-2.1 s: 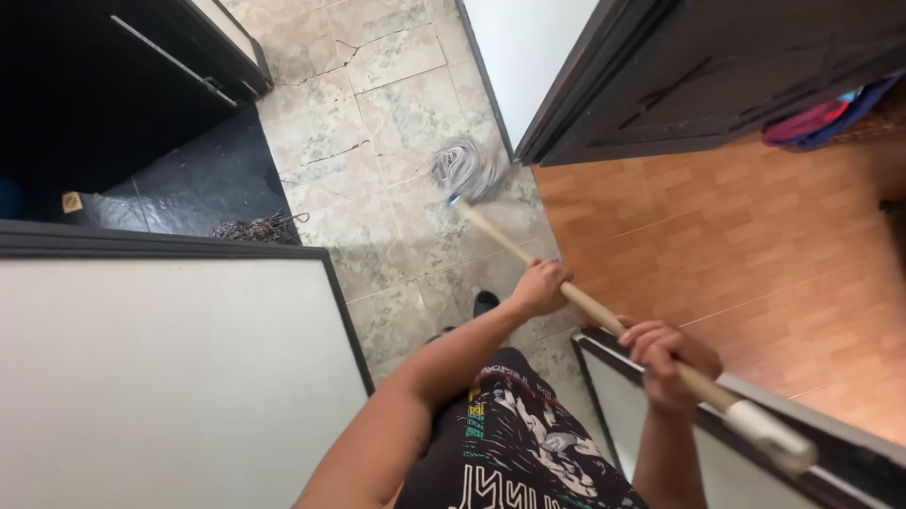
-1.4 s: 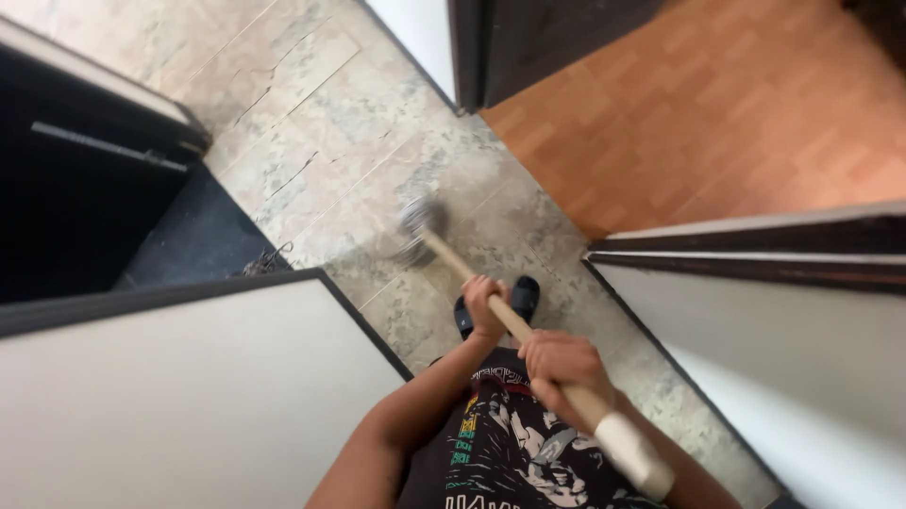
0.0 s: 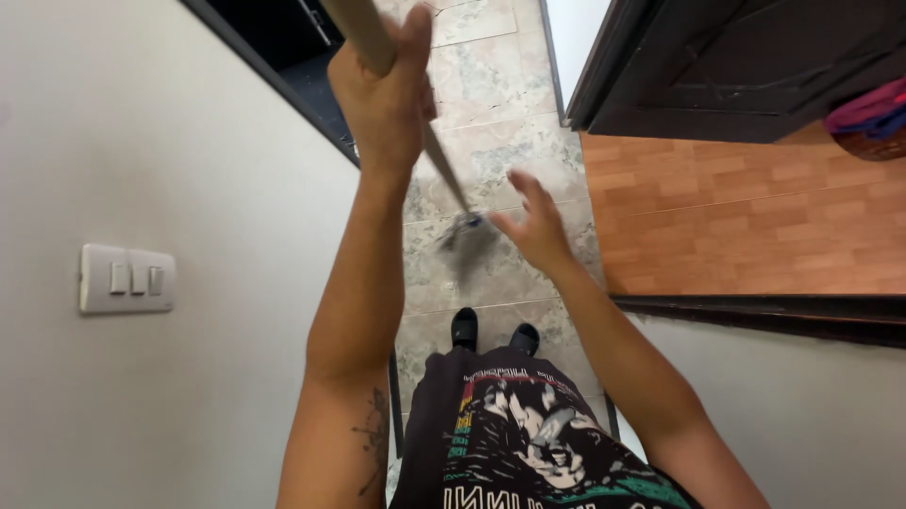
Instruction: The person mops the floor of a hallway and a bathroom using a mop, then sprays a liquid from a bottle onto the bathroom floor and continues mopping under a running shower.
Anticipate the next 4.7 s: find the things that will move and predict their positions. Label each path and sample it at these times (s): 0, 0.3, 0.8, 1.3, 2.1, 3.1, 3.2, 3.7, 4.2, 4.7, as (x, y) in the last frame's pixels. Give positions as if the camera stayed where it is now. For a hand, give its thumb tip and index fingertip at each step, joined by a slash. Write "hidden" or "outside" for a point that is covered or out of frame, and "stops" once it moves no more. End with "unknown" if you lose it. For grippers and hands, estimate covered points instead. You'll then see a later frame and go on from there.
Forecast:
string mop with wooden handle: (422, 134) (509, 142) (602, 143) (578, 152) (520, 129) (550, 148) (563, 151) (535, 290) (500, 318) (647, 426)
left hand: (428, 23)/(420, 70) (512, 95)/(468, 43) (431, 215)/(436, 208) (439, 233)/(444, 230) (453, 237)/(458, 240) (495, 234)/(495, 229) (509, 234)/(503, 214) (558, 323)/(554, 320) (525, 338)/(510, 331) (653, 442)/(643, 433)
right hand: (491, 214)/(512, 171) (495, 120)/(497, 130) (603, 99)/(611, 115) (586, 104)/(595, 107) (588, 54)/(583, 35) (689, 48)/(664, 70) (641, 115)/(625, 126) (597, 396)/(592, 406) (585, 402)/(579, 413) outside

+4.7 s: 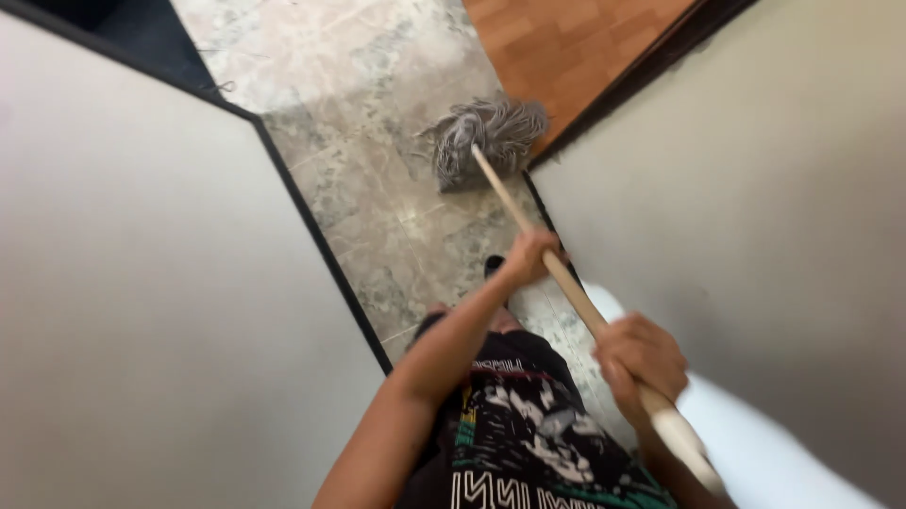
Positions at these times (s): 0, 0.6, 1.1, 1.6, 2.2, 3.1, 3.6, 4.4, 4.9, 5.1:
string mop with wooden handle: (535, 243) (475, 415) (585, 470) outside outside outside outside (597, 486) outside outside
left hand: (568, 267)/(557, 263) (502, 397)/(495, 398) (587, 442)/(582, 438) (561, 495)/(559, 494) outside (593, 462)/(583, 450) outside (569, 453)/(566, 445) outside outside
right hand: (610, 361)/(617, 381) outside outside outside outside outside outside outside outside outside

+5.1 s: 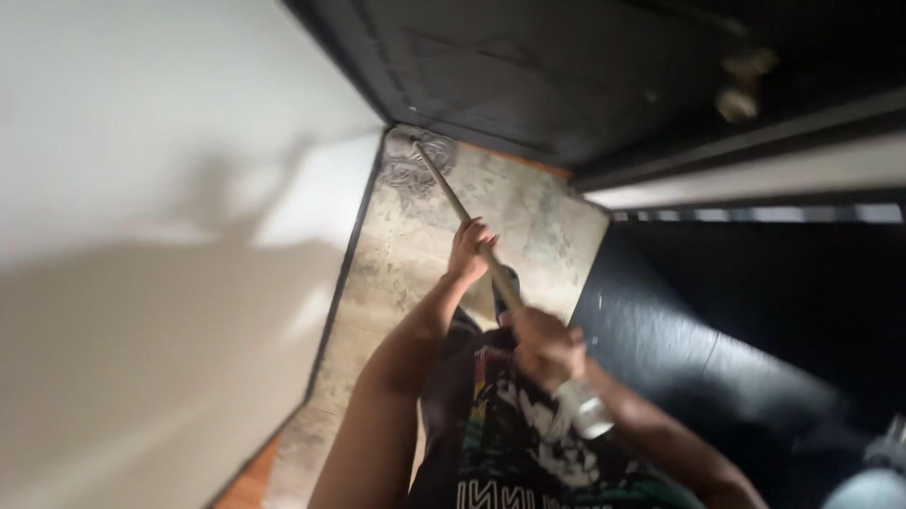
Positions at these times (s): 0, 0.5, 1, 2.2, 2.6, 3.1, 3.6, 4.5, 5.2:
string mop with wooden handle: (477, 240) (586, 297) (422, 313) outside outside outside outside outside outside
left hand: (497, 240)/(488, 245) (585, 308)/(573, 306) (444, 315)/(435, 313) (423, 481)/(425, 475) outside outside outside outside outside
right hand: (523, 358)/(526, 352) (582, 417)/(586, 431) (466, 428)/(467, 433) outside outside outside outside outside outside

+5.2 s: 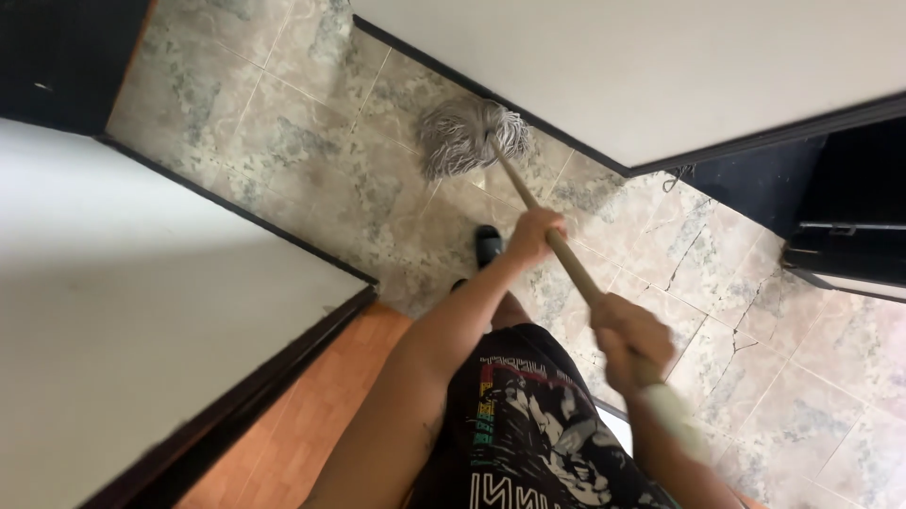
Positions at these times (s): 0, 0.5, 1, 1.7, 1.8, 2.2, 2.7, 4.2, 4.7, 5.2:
string mop with wooden handle: (545, 229) (513, 365) (728, 335) (665, 394) (628, 417) (768, 371) outside (378, 214) (178, 132) outside
left hand: (569, 236)/(560, 240) (523, 339)/(514, 339) (691, 304)/(685, 308) (654, 372)/(644, 380) (618, 390)/(606, 397) (723, 346)/(721, 354) outside (409, 253)/(400, 220) (171, 120)/(180, 126) outside
right hand: (605, 325)/(614, 347) (603, 385)/(606, 385) (899, 454)/outside (831, 429)/(812, 429) (755, 437)/(744, 437) outside outside (394, 260)/(404, 257) (201, 142)/(156, 108) outside/(119, 12)

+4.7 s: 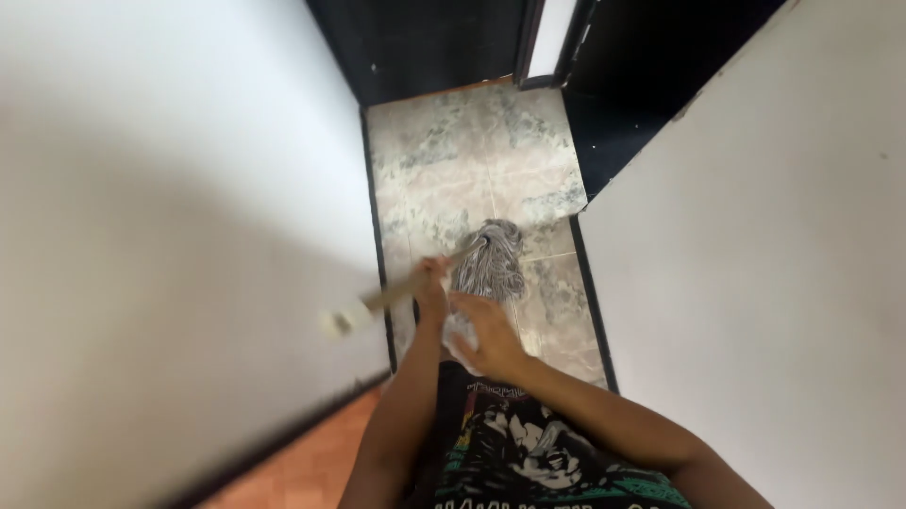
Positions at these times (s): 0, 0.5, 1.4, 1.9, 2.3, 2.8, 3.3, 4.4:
string mop with wooden handle: (432, 271) (454, 114) outside outside outside outside outside outside
dark door with silver lever handle: (665, 49) (665, 49) (665, 49) outside outside outside outside hidden
left hand: (437, 263)/(437, 269) (354, 25)/(345, 47) outside outside outside outside outside outside
right hand: (450, 338)/(451, 301) (485, 155)/(472, 158) outside outside outside outside outside outside

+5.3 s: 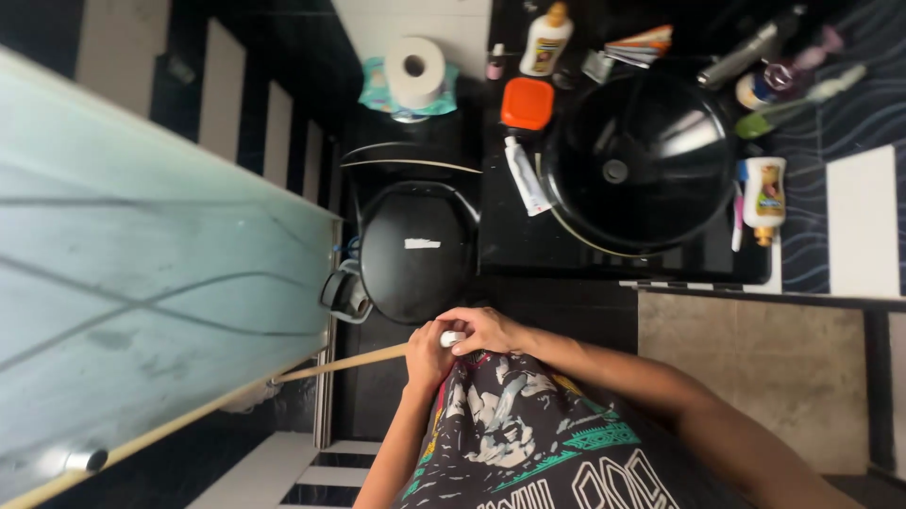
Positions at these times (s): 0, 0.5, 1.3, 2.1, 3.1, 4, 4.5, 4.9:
string mop with wooden handle: (347, 363) (359, 346) (488, 289) (404, 303) outside outside outside outside
pink pump soap bottle: (790, 71) (790, 71) (833, 45) outside outside outside outside outside
left hand: (458, 336)/(449, 327) (460, 319)/(451, 313) (503, 292)/(495, 283) (478, 281)/(470, 277) (283, 486)/(208, 505) outside outside outside
right hand: (456, 350)/(439, 322) (456, 331)/(443, 305) (763, 82)/(810, 65) (795, 25)/(832, 7) outside outside outside outside

